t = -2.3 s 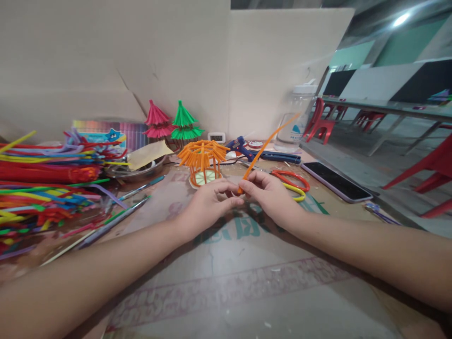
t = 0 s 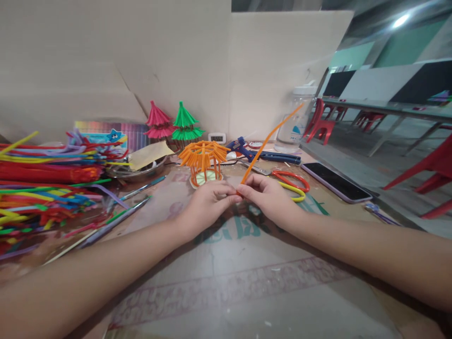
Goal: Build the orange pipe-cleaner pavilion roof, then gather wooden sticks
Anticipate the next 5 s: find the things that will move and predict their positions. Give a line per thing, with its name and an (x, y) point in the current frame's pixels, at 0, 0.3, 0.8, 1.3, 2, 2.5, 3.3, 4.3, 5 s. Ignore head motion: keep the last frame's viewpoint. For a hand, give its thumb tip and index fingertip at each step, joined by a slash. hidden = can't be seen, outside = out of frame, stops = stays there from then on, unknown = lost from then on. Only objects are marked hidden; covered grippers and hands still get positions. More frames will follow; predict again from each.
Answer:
long orange pipe cleaner: (266, 141) (260, 148) (265, 147) (273, 134) (262, 134) (250, 119) (267, 130) (234, 182) (234, 182)
red and yellow handled scissors: (284, 182) (284, 182) (284, 182) (284, 182) (271, 179) (294, 172) (280, 189) (279, 192) (277, 186)
short orange pipe-cleaner piece: hidden hidden hidden hidden hidden hidden hidden (239, 186) (236, 195)
left hand: (241, 197)/(239, 206) (241, 198)/(239, 207) (241, 198)/(243, 203) (242, 195)/(238, 209) (238, 188)/(237, 201) (234, 184)/(235, 197) (241, 191)/(240, 204) (242, 191)/(244, 205) (230, 196)/(233, 199)
right hand: (234, 187)/(241, 194) (233, 186)/(243, 193) (233, 184)/(243, 191) (232, 187)/(240, 193) (281, 186)/(268, 177) (289, 185)/(280, 175) (272, 204)/(261, 194) (269, 209)/(263, 198) (276, 192)/(269, 179)

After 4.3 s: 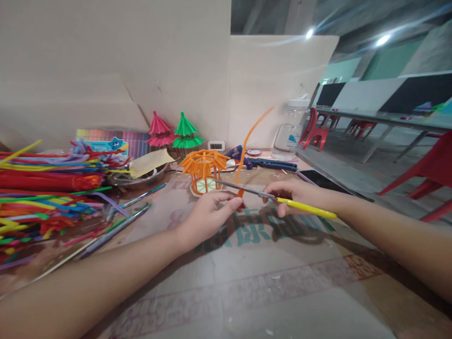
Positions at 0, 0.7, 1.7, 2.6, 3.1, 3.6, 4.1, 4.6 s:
red and yellow handled scissors: (278, 200) (276, 193) (290, 192) stops
blue hot glue gun: (237, 153) (237, 153) (238, 154) (256, 158) (258, 159) (245, 184) stops
short orange pipe-cleaner piece: (240, 194) (236, 202) stops
left hand: (243, 199)/(244, 212) (230, 203)/(233, 206) unknown
right hand: (269, 216)/(262, 205) (275, 199)/(268, 186) (241, 166)/(241, 156) (247, 168)/(246, 168) (248, 167)/(248, 170) (236, 194)/(244, 195) (239, 193)/(243, 186) (239, 193)/(242, 186)

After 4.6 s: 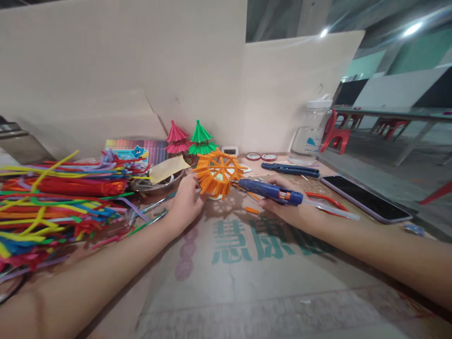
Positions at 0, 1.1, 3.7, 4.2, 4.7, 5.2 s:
blue hot glue gun: (269, 191) (266, 193) (265, 193) (253, 154) stops
right hand: (257, 200)/(260, 193) (254, 203)/(260, 196) (254, 201)/(260, 195) (250, 164)/(254, 164) (250, 162)/(253, 164) (246, 162)/(248, 163)

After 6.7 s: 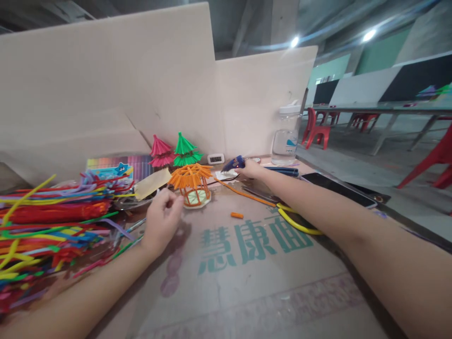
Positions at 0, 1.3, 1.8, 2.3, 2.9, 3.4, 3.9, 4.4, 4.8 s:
orange pipe-cleaner pavilion: (193, 185) (197, 185) (200, 184) (201, 184) (196, 182) (213, 192) stops
short orange pipe-cleaner piece: (237, 215) (236, 205) (227, 209) (220, 212) (218, 217) (229, 203) (228, 196) stops
short orange pipe-cleaner piece: (237, 217) (237, 221) (228, 236) stops
left hand: (182, 196)/(176, 209) (196, 201)/(191, 196) (197, 200)/(193, 192) (200, 202)/(194, 191) (200, 201)/(192, 196) (208, 214)/(203, 207) (205, 209)/(200, 202) (205, 210)/(203, 199) (204, 210)/(203, 199)
right hand: (231, 169)/(236, 170) (240, 209)/(240, 214) (228, 213)/(232, 223) (221, 220)/(229, 230) (223, 222)/(227, 232) (229, 212)/(237, 229) (230, 204)/(234, 218) (229, 199)/(237, 215) (226, 202)/(236, 220)

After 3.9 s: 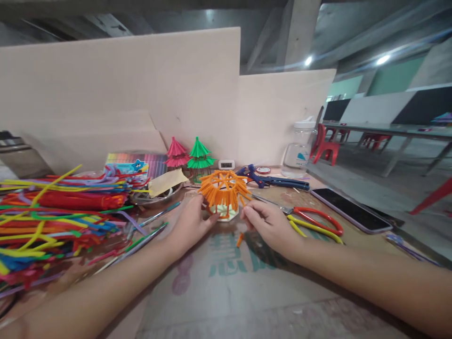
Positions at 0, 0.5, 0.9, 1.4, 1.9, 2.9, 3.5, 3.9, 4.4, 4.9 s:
orange pipe-cleaner pavilion: (225, 193) (225, 194) (226, 193) (226, 193) (226, 195) (213, 191) (215, 191) (214, 191) (211, 188) (212, 188)
blue hot glue gun: (251, 173) (251, 173) (251, 173) (251, 173) (251, 173) (251, 173) (247, 172) (254, 167) (266, 199) (260, 205)
left hand: (217, 212)/(211, 204) (216, 212)/(214, 202) (216, 213)/(215, 202) (216, 212)/(215, 201) (216, 212)/(215, 202) (209, 206)/(204, 201) (210, 204)/(206, 201) (209, 205)/(208, 194) (206, 201)/(203, 187) (207, 202)/(206, 190)
right hand: (244, 209)/(246, 223) (243, 204)/(250, 220) (240, 207)/(248, 226) (238, 208)/(239, 214) (240, 204)/(242, 213) (255, 183)/(260, 190) (248, 182)/(249, 177) (252, 177)/(251, 178) (251, 207)/(257, 205) (248, 215)/(254, 208)

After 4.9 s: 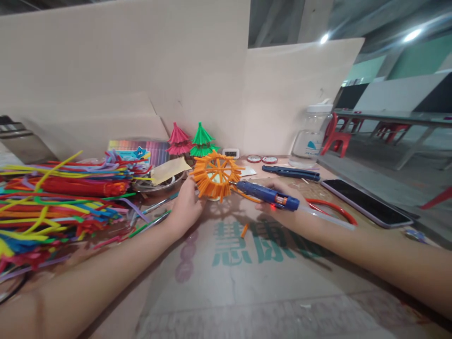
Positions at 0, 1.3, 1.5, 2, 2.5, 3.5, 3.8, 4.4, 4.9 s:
blue hot glue gun: (266, 195) (265, 195) (265, 195) (265, 196) (265, 196) (264, 196) (264, 196) (278, 173) (254, 161)
right hand: (253, 204)/(260, 198) (251, 206)/(255, 197) (252, 206)/(254, 196) (255, 205)/(255, 197) (254, 205)/(254, 196) (255, 206)/(254, 195) (255, 205)/(255, 196) (265, 180)/(265, 184) (251, 168)/(255, 168)

